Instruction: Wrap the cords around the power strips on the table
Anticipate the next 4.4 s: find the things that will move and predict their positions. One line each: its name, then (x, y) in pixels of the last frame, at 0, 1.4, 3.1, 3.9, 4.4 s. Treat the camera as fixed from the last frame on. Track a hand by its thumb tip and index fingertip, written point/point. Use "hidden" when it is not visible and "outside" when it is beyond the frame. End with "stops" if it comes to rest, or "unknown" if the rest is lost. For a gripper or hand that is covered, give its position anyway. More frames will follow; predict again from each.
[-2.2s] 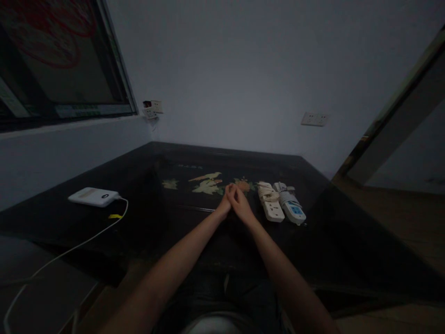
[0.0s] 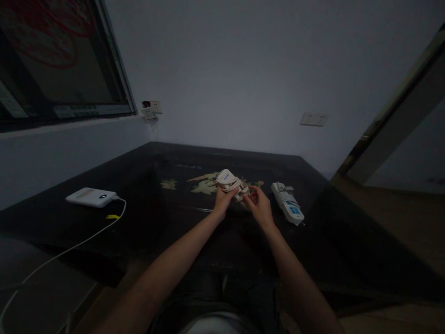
cream power strip with cord: (233, 186) (235, 184) (233, 192) (234, 187) (217, 174)
left hand: (238, 188)/(229, 179) (238, 186)/(231, 179) (226, 176)/(235, 179) (226, 192)/(224, 191) (211, 181)/(210, 181)
right hand: (245, 196)/(248, 188) (243, 198)/(245, 184) (239, 201)/(244, 191) (262, 188)/(268, 180) (264, 189)/(264, 188)

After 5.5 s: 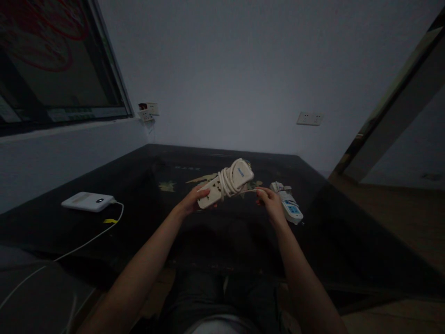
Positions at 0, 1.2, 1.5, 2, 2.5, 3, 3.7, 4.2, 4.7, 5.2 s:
cream power strip with cord: (225, 184) (228, 207) (231, 208) (209, 174) (224, 197) (232, 221) (210, 168) (220, 189) (230, 226) (212, 168)
left hand: (211, 191)/(217, 189) (219, 207)/(217, 208) (214, 208)/(217, 207) (204, 179)/(203, 181) unknown
right hand: (258, 191)/(256, 190) (264, 186)/(264, 187) (257, 191)/(257, 193) (253, 193)/(252, 195) (292, 182)/(291, 184) (262, 188)/(261, 189) (242, 200)/(243, 204) (260, 193)/(261, 196) (280, 184)/(281, 187) (252, 198)/(253, 201)

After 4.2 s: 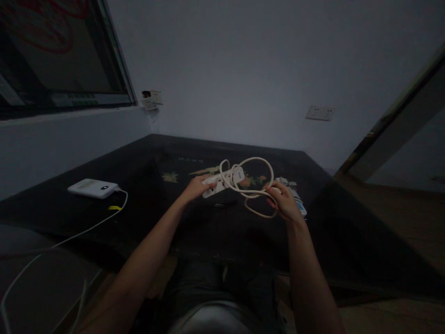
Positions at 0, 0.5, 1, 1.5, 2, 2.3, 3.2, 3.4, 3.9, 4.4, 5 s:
cream power strip with cord: (224, 182) (233, 218) (217, 160) (228, 181) (236, 182) (237, 187) (225, 182) stops
left hand: (216, 185)/(213, 186) (218, 213)/(217, 211) (206, 173)/(212, 170) (221, 182)/(219, 185) (225, 186)/(229, 183) (227, 190)/(229, 189) (222, 181)/(224, 181) stops
right hand: (266, 187)/(266, 190) (287, 179)/(288, 182) (257, 192)/(258, 195) (266, 189)/(266, 192) (253, 193)/(253, 196) (252, 194)/(251, 195) (246, 199)/(244, 191) (248, 198)/(246, 188) (254, 190)/(259, 181) (259, 186)/(263, 178) (261, 186)/(268, 177)

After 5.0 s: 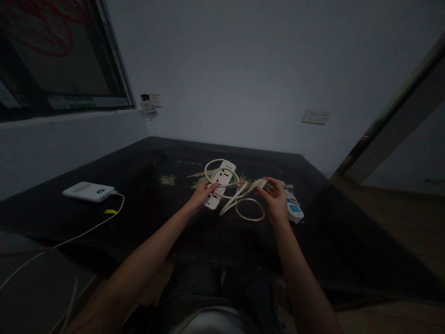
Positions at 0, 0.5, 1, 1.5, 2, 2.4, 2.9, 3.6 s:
cream power strip with cord: (220, 185) (218, 183) (217, 183) (213, 180) (208, 177) (212, 179) (214, 181) (216, 180)
left hand: (218, 184)/(219, 182) (217, 182)/(219, 183) (214, 178)/(219, 182) (210, 177)/(211, 180) (206, 175)/(207, 178) (210, 177)/(209, 179) (213, 179)/(212, 181) (211, 178)/(214, 178)
right hand: (258, 189)/(265, 180) (265, 186)/(273, 179) (269, 183)/(275, 178) (260, 186)/(265, 180) (248, 204)/(250, 200) (248, 206)/(250, 198) (242, 209)/(246, 214) (253, 199)/(251, 194)

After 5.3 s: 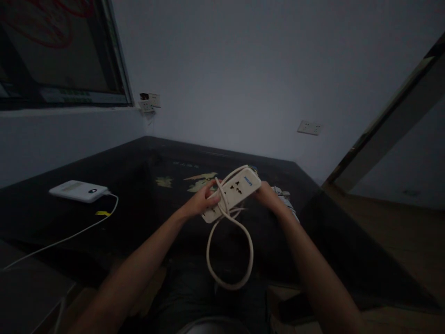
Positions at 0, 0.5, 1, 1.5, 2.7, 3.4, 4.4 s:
cream power strip with cord: (230, 193) (215, 177) (205, 174) (211, 178) (218, 188) (214, 186) (216, 183)
left hand: (221, 200)/(225, 185) (212, 181)/(208, 174) (201, 175)/(198, 167) (209, 181)/(209, 179) (215, 191)/(215, 185) (212, 188)/(212, 185) (215, 188)/(212, 177)
right hand: (246, 190)/(245, 191) (271, 206)/(265, 202) (283, 228)/(268, 226) (245, 245)/(236, 248) (222, 263)/(225, 250) (236, 219)/(238, 215) (244, 201)/(246, 199)

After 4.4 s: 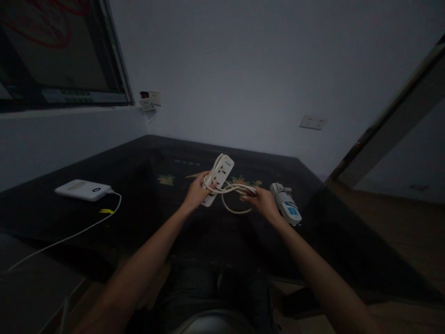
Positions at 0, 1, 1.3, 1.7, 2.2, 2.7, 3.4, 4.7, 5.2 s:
cream power strip with cord: (217, 180) (233, 207) (233, 202) (230, 194) (229, 188) (221, 183) (221, 183) (209, 178) (212, 180)
left hand: (216, 185)/(213, 174) (226, 214)/(234, 197) (225, 211)/(231, 191) (225, 192)/(213, 170) (224, 188)/(212, 169) (218, 184)/(210, 173) (216, 182)/(214, 179) (209, 180)/(204, 174) (212, 181)/(206, 173)
right hand: (245, 198)/(247, 196) (254, 177)/(253, 176) (247, 185)/(246, 181) (241, 195)/(242, 185) (237, 192)/(239, 184) (228, 193)/(229, 185) (233, 198)/(231, 189) (241, 196)/(237, 186) (239, 193)/(238, 196)

